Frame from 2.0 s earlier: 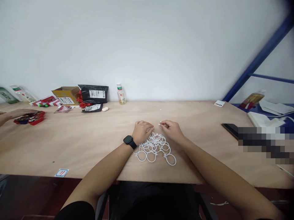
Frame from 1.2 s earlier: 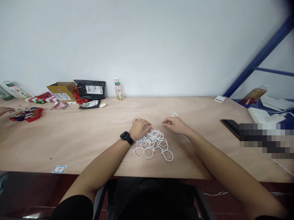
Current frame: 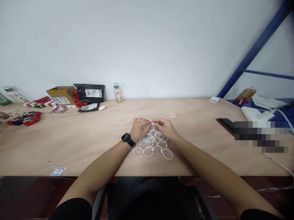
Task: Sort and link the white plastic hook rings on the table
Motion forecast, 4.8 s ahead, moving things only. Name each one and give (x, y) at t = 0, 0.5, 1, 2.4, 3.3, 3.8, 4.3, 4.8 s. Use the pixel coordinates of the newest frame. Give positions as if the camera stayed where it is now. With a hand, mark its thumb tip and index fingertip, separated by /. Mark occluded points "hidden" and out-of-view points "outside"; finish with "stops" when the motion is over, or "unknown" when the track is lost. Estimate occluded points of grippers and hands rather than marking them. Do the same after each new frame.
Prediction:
white plastic hook ring: (152, 126) (153, 129) hidden (175, 122) stops
white plastic hook ring: hidden hidden hidden (153, 125) (154, 126) (169, 120) stops
left hand: (152, 125)/(152, 125) (153, 125)/(154, 126) (151, 127)/(153, 125) (152, 125)/(151, 125) (153, 125)/(152, 126) (148, 130)/(149, 131) (150, 130)/(151, 130) (152, 123)/(154, 128)
right hand: (153, 124)/(152, 123) (153, 125)/(154, 124) (162, 119)/(161, 119) (153, 127)/(152, 122) (154, 125)/(153, 124) (168, 118)/(166, 116) (157, 132)/(152, 132) (156, 125)/(152, 126)

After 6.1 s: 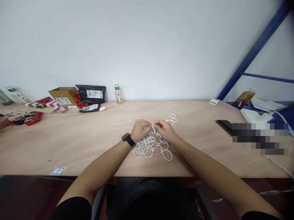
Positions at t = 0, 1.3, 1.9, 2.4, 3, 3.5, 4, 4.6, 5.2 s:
white plastic hook ring: (153, 129) (166, 120) (167, 118) stops
white plastic hook ring: hidden (147, 131) (152, 125) (153, 126) (162, 117) (168, 121) hidden hidden hidden
white plastic hook ring: hidden (162, 135) (162, 135) (162, 135) (162, 135) (161, 134) (156, 127) (154, 128) (161, 118)
left hand: (153, 126)/(153, 128) (148, 133)/(150, 133) (153, 127)/(152, 126) (154, 126)/(153, 127) (150, 124)/(150, 124) (151, 127)/(151, 127) (154, 128)/(154, 128) (153, 127)/(153, 127) (146, 131)/(148, 130)
right hand: (154, 126)/(153, 126) (164, 121)/(162, 118) (155, 126)/(151, 125) (155, 127)/(152, 126) (164, 120)/(161, 119) (159, 134)/(157, 134) (156, 124)/(155, 124) (155, 126)/(153, 126) (162, 127)/(162, 128)

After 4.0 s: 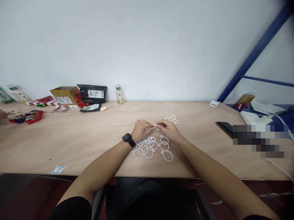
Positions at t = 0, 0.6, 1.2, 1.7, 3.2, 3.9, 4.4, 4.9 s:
white plastic hook ring: (157, 127) (155, 128) (162, 119) stops
white plastic hook ring: (164, 140) (164, 140) (164, 140) (165, 135) (163, 122) hidden hidden hidden
white plastic hook ring: hidden hidden hidden hidden hidden (149, 132) (151, 129) (150, 123)
left hand: (154, 128)/(154, 128) (154, 127)/(153, 128) (146, 131)/(148, 130) (148, 129)/(151, 129) (148, 127)/(150, 127) (149, 131)/(149, 131) (147, 130)/(150, 129) (151, 126)/(151, 126)
right hand: (156, 125)/(155, 124) (155, 126)/(153, 126) (162, 128)/(162, 128) (160, 132)/(159, 133) (163, 120)/(161, 120) (153, 133)/(152, 131) (156, 129)/(154, 130) (154, 127)/(152, 126)

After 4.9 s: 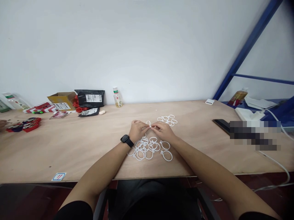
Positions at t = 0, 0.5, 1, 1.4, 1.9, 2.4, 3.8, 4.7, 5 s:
white plastic hook ring: (149, 125) (150, 126) (152, 128) (160, 118) stops
white plastic hook ring: hidden hidden hidden (143, 135) (145, 131) (151, 128) (152, 126) (151, 125) (152, 129)
left hand: (150, 127)/(150, 127) (151, 128)/(151, 128) (152, 126)/(152, 127) (141, 129)/(142, 129) (143, 128)/(144, 130) (152, 129)/(151, 126) (151, 128)/(152, 127) (150, 129)/(150, 130) (153, 130)/(152, 129)
right hand: (152, 128)/(150, 127) (152, 127)/(150, 127) (153, 126)/(150, 125) (163, 121)/(159, 120) (154, 130)/(152, 127) (153, 128)/(151, 129) (154, 126)/(151, 125) (155, 126)/(153, 125) (154, 127)/(152, 128)

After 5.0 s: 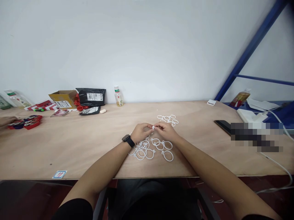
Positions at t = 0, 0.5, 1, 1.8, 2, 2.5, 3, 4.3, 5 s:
white plastic hook ring: hidden hidden hidden (147, 137) (148, 136) (150, 128) (151, 128) hidden hidden
white plastic hook ring: hidden hidden hidden hidden hidden hidden hidden (150, 135) (154, 130)
left hand: (154, 130)/(153, 129) (154, 128)/(153, 129) (153, 128)/(151, 127) (145, 133)/(146, 133) (145, 132)/(147, 133) (148, 125)/(150, 125) (151, 127)/(151, 127) (149, 131)/(148, 131) (153, 127)/(152, 127)
right hand: (155, 127)/(153, 127) (154, 128)/(151, 129) (154, 128)/(151, 128) (157, 128)/(153, 127) (151, 135)/(148, 134) (153, 129)/(152, 130) (153, 127)/(151, 127) (155, 128)/(154, 126) (154, 127)/(151, 127)

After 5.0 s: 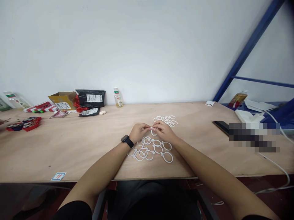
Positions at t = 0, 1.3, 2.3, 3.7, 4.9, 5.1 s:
white plastic hook ring: (153, 131) (161, 124) hidden hidden hidden hidden
white plastic hook ring: (148, 141) (148, 141) (150, 131) (153, 129) hidden hidden
white plastic hook ring: hidden hidden (146, 140) (146, 140) (149, 133) (150, 131)
left hand: (152, 128)/(152, 128) (149, 135)/(153, 133) (149, 127)/(151, 124) (152, 128)/(152, 129) stops
right hand: (153, 128)/(150, 128) (162, 121)/(159, 120) (152, 130)/(149, 127) (154, 127)/(153, 128) (153, 131)/(150, 131) (153, 129)/(151, 130)

